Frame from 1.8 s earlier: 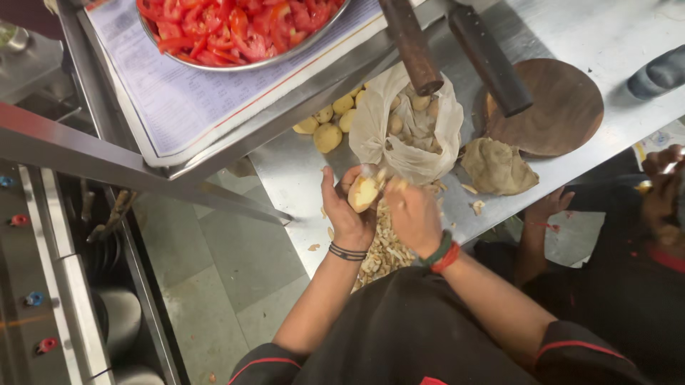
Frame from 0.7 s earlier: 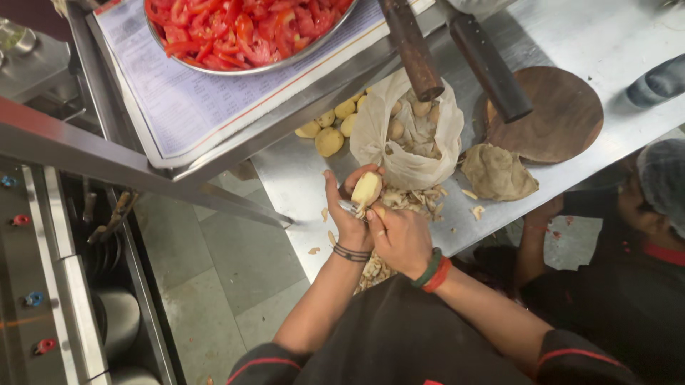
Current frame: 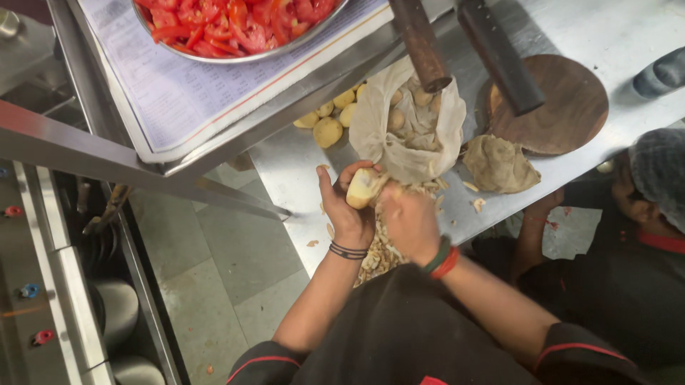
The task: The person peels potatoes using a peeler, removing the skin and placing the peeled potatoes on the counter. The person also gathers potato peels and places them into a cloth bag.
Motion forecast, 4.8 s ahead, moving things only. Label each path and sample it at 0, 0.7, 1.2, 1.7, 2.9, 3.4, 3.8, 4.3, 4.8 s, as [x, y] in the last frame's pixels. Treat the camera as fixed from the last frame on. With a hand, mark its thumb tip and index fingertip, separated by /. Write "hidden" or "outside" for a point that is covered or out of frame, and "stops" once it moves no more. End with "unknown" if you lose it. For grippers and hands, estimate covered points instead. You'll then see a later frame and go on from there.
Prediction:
red-handled peeler: [382, 185] [376, 174] [351, 203] [361, 197] [374, 170] [363, 199] [382, 189] [375, 196] [375, 194]
left hand: [320, 172]/[367, 170] [313, 171]/[354, 167] [314, 176]/[353, 170] [308, 169]/[347, 168] [319, 174]/[357, 169] [324, 172]/[363, 164] [342, 166]/[361, 159] [352, 180]/[360, 185] [350, 174]/[352, 182]
right hand: [381, 196]/[379, 202] [380, 191]/[381, 201] [365, 205]/[361, 201] [376, 200]/[371, 198] [380, 185]/[381, 194] [370, 201]/[367, 201] [379, 198]/[378, 192] [362, 218]/[384, 201] [363, 218]/[391, 202]

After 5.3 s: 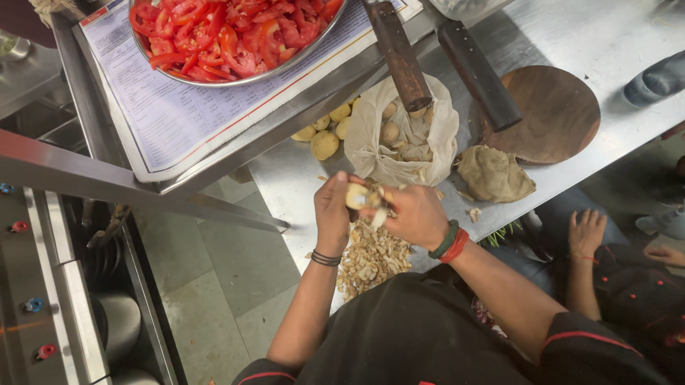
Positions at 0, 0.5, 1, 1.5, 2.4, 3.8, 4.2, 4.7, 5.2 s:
oval peeled potato: [358, 197] [356, 205] [355, 201] [356, 211] [360, 207] [356, 204] [355, 206] [357, 217] [358, 215]
red-handled peeler: [380, 203] [372, 221] [370, 217] [373, 211] [370, 221] [386, 192] [365, 220] [371, 209] [372, 215]
left hand: [342, 175]/[361, 186] [338, 179]/[362, 198] [340, 186]/[354, 190] [356, 185]/[361, 189] [358, 185]/[366, 195] [349, 190]/[361, 187] [348, 192]/[355, 193] stops
right hand: [364, 213]/[374, 198] [377, 222]/[374, 204] [360, 221]/[371, 208] [369, 218]/[375, 196] [382, 225]/[373, 202] [368, 210]/[383, 203] [360, 228]/[375, 210] [363, 238]/[373, 205] [361, 236]/[375, 216]

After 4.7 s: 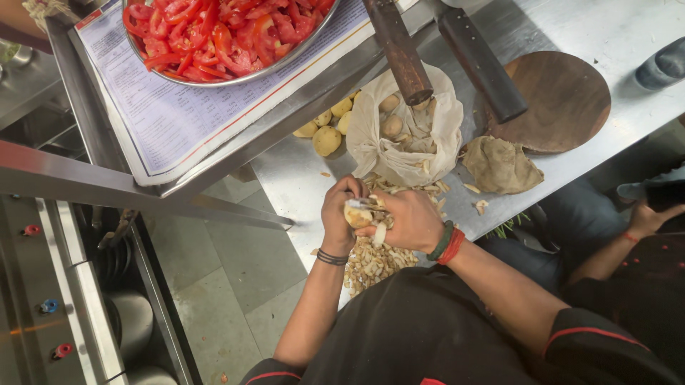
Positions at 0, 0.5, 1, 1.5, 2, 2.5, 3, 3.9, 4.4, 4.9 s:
oval peeled potato: [356, 215] [357, 213] [361, 208] [360, 207] [364, 208] [365, 209] [362, 213] [362, 204] [357, 202] [344, 174]
red-handled peeler: [369, 206] [371, 212] [372, 221] [372, 210] [376, 202] [378, 209] [372, 201] [369, 211] [370, 205] [377, 212]
left hand: [351, 195]/[354, 198] [347, 195]/[354, 193] [351, 184]/[356, 180] [351, 187]/[352, 185] [362, 197]/[359, 196] [355, 192]/[362, 194] [346, 175]/[359, 196] [347, 177]/[362, 193] [347, 181]/[360, 195] [331, 167]/[342, 167]
right hand: [362, 236]/[371, 203] [360, 234]/[374, 213] [370, 232]/[375, 209] [361, 226]/[377, 202] [360, 226]/[380, 195] [361, 232]/[383, 205] [363, 235]/[380, 203] [360, 225]/[378, 207] [358, 218]/[371, 195] [379, 228]/[387, 219]

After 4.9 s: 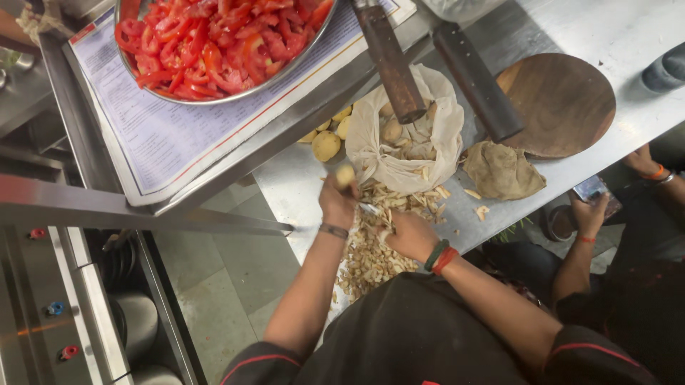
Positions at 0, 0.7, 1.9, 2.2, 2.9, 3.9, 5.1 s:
oval peeled potato: [344, 175] [351, 130] hidden hidden hidden hidden hidden
round potato: hidden hidden [373, 185] [360, 218] [353, 217] stops
red-handled peeler: [377, 214] [400, 224] [424, 247] [370, 208] [367, 208] [368, 205] [361, 209]
left hand: [331, 168]/[342, 168] [369, 125]/[366, 122] [361, 176]/[375, 170] [347, 205]/[359, 199] [329, 200]/[346, 197] [320, 198]/[354, 199] [325, 193]/[353, 195]
right hand: [378, 229]/[387, 220] [406, 239]/[402, 229] [419, 220]/[412, 234] [377, 217]/[378, 224] [370, 223]/[375, 232] [371, 220]/[373, 230] [370, 218]/[371, 224]

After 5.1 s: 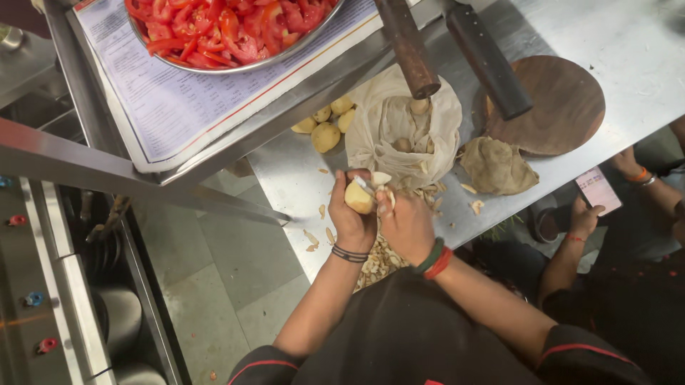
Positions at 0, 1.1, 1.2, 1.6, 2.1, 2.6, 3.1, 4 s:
red-handled peeler: [371, 190] [360, 213] [362, 210] [379, 184] [355, 214] [357, 214] [373, 193] [356, 218]
left hand: [334, 176]/[362, 178] [321, 174]/[352, 180] [321, 172]/[353, 178] [317, 173]/[352, 178] [313, 177]/[351, 181] [314, 173]/[353, 180] [318, 178]/[357, 180] [323, 181]/[354, 180]
right hand: [380, 199]/[380, 206] [376, 209]/[376, 209] [377, 204]/[377, 207] [378, 201]/[379, 213] [371, 216]/[365, 209] [374, 211]/[374, 213] [376, 200]/[373, 206] [371, 216]/[365, 213]

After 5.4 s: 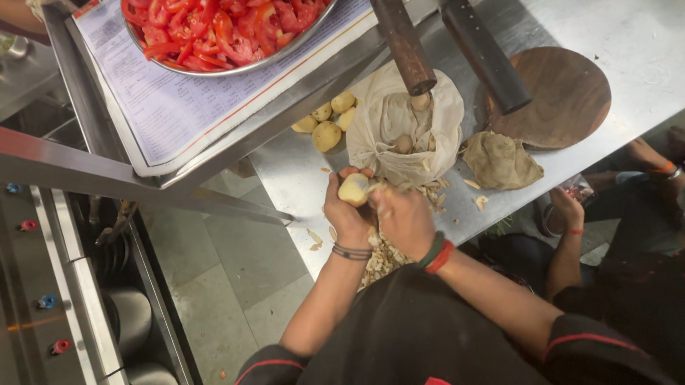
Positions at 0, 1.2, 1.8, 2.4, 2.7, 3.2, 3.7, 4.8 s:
round potato: [354, 189] [360, 197] [359, 207] [363, 201] [364, 201] [358, 206] [357, 196] [359, 194]
red-handled peeler: [372, 189] [380, 198] [371, 197] [374, 191] [376, 192] [374, 198] [367, 210] [368, 205]
left hand: [331, 175]/[352, 175] [340, 182]/[358, 183] [337, 181]/[358, 195] [348, 186]/[360, 187] [350, 184]/[358, 186] [338, 185]/[356, 192] [340, 183]/[357, 187] [330, 178]/[353, 187]
right hand: [374, 203]/[372, 206] [362, 213]/[372, 191] [358, 231]/[372, 208] [360, 220]/[378, 196] [362, 218]/[379, 200] [358, 232]/[384, 205] [369, 222]/[370, 195] [365, 218]/[376, 192]

